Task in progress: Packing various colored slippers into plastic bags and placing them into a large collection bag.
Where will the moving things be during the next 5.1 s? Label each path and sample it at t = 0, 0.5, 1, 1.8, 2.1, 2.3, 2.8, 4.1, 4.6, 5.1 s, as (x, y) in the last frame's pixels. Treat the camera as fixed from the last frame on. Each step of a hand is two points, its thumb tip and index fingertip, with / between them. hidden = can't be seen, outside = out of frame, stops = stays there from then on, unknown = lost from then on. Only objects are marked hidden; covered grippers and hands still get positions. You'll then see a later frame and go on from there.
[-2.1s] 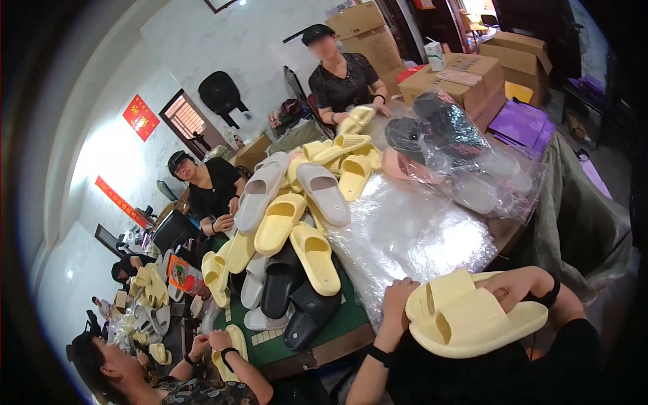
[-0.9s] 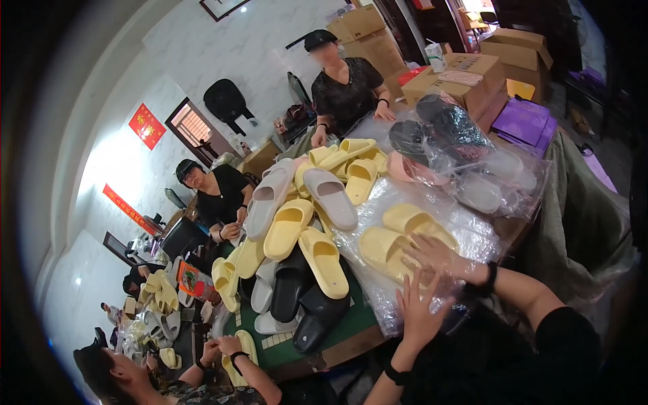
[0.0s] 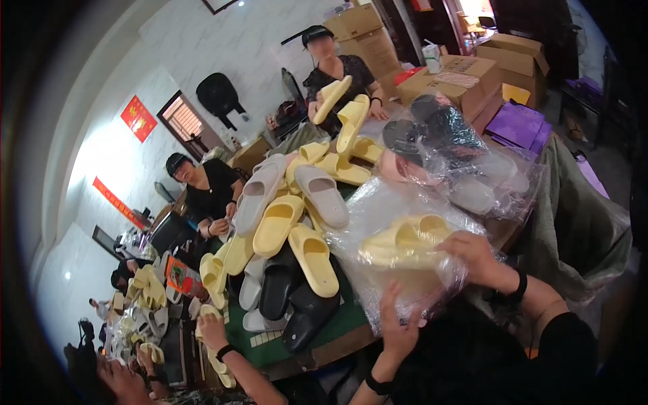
pair of yellow slippers: (407, 245) (406, 86) (420, 111) stops
pair of yellow slippers: (300, 246) (300, 246) (300, 246) (357, 229) (416, 240) (423, 226) (418, 237) (456, 321) (446, 280) (424, 244)
left hand: (418, 305)/(402, 287) (410, 303)/(404, 292) (345, 291)/(317, 281) (361, 276)/(340, 259) (418, 268)/(404, 254) (428, 283)/(418, 265) (439, 299)/(438, 283) (411, 302)/(407, 283) (400, 293)/(395, 269) (436, 296)/(446, 268)
right hand: (449, 264)/(442, 245) (437, 120)/(422, 104) (425, 181)/(411, 155) (413, 300)/(403, 280) (437, 283)/(434, 278) (445, 240)/(448, 243) (416, 238)/(420, 214) (482, 321)/(458, 319) (455, 285)/(445, 274) (424, 255)/(428, 244)

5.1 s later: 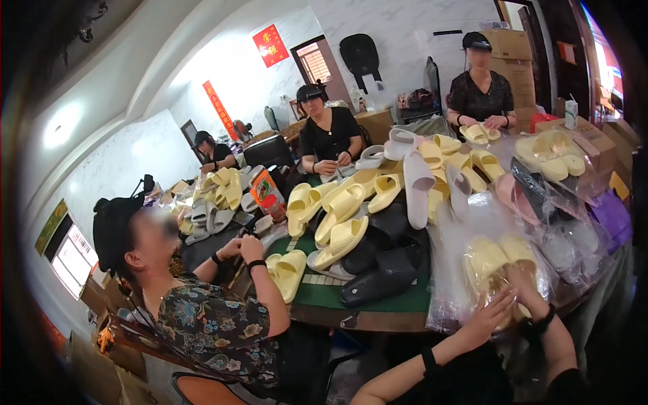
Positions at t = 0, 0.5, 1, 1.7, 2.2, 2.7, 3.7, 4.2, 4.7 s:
pair of yellow slippers: (551, 156) (551, 156) (551, 156) (551, 156) (551, 156) (551, 156) (551, 156) (551, 156) (541, 130)
pair of yellow slippers: (500, 271) (489, 265) (500, 254) (498, 271) (518, 257) hidden (590, 347) hidden hidden
pair of yellow slippers: (341, 243) (341, 243) (341, 243) (347, 251) (444, 186) (481, 245) stops
left hand: (490, 319)/(513, 297) (513, 323)/(514, 290) (480, 306)/(476, 291) (347, 242)/(342, 241) (442, 206)/(435, 198) (485, 294)/(485, 265) (553, 368)/(554, 367) (552, 360)/(557, 355) (547, 361)/(554, 355)
right hand: (496, 281)/(503, 273) (492, 333)/(489, 304) (534, 265)/(520, 269) (507, 289)/(496, 296) (550, 265)/(532, 268) unknown

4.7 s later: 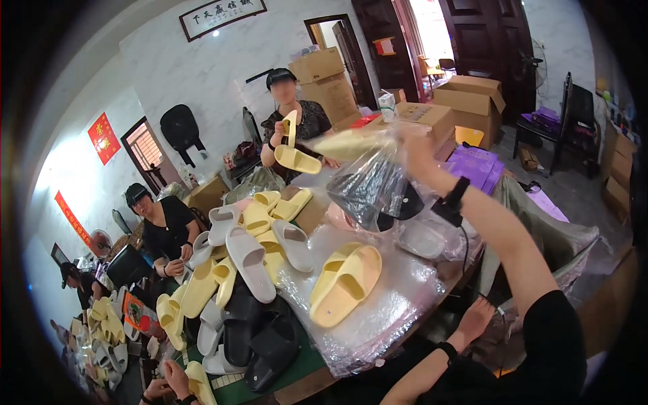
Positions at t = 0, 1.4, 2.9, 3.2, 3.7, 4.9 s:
bagged pink slippers: (346, 218) (346, 218) (542, 199) (583, 215) (506, 256) hidden
bagged grey slippers: (427, 235) (427, 235) (575, 254) (598, 259) (525, 274) hidden
bagged yellow slippers: hidden hidden (515, 226) (540, 244) hidden hidden
bagged grey slippers: hidden hidden (439, 223) (439, 223) (439, 223) (534, 231)
right hand: (397, 145)/(395, 137) (413, 239)/(391, 224) (594, 225)/(595, 224) (617, 220)/(617, 214) (523, 248)/(519, 245) (574, 192)/(572, 197)

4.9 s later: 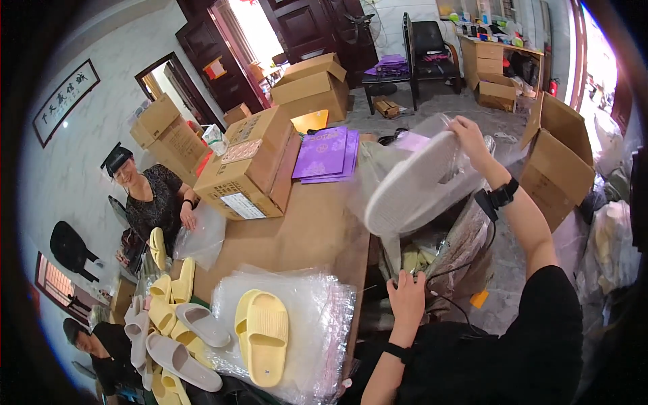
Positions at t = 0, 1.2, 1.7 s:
pair of yellow slippers: (262, 334) (268, 327) (286, 321)
left hand: (417, 283)/(419, 275) (319, 353)/(288, 355) (334, 369)/(329, 366)
right hand: (448, 124)/(448, 130) (273, 320)/(255, 314) (281, 318)/(267, 317)

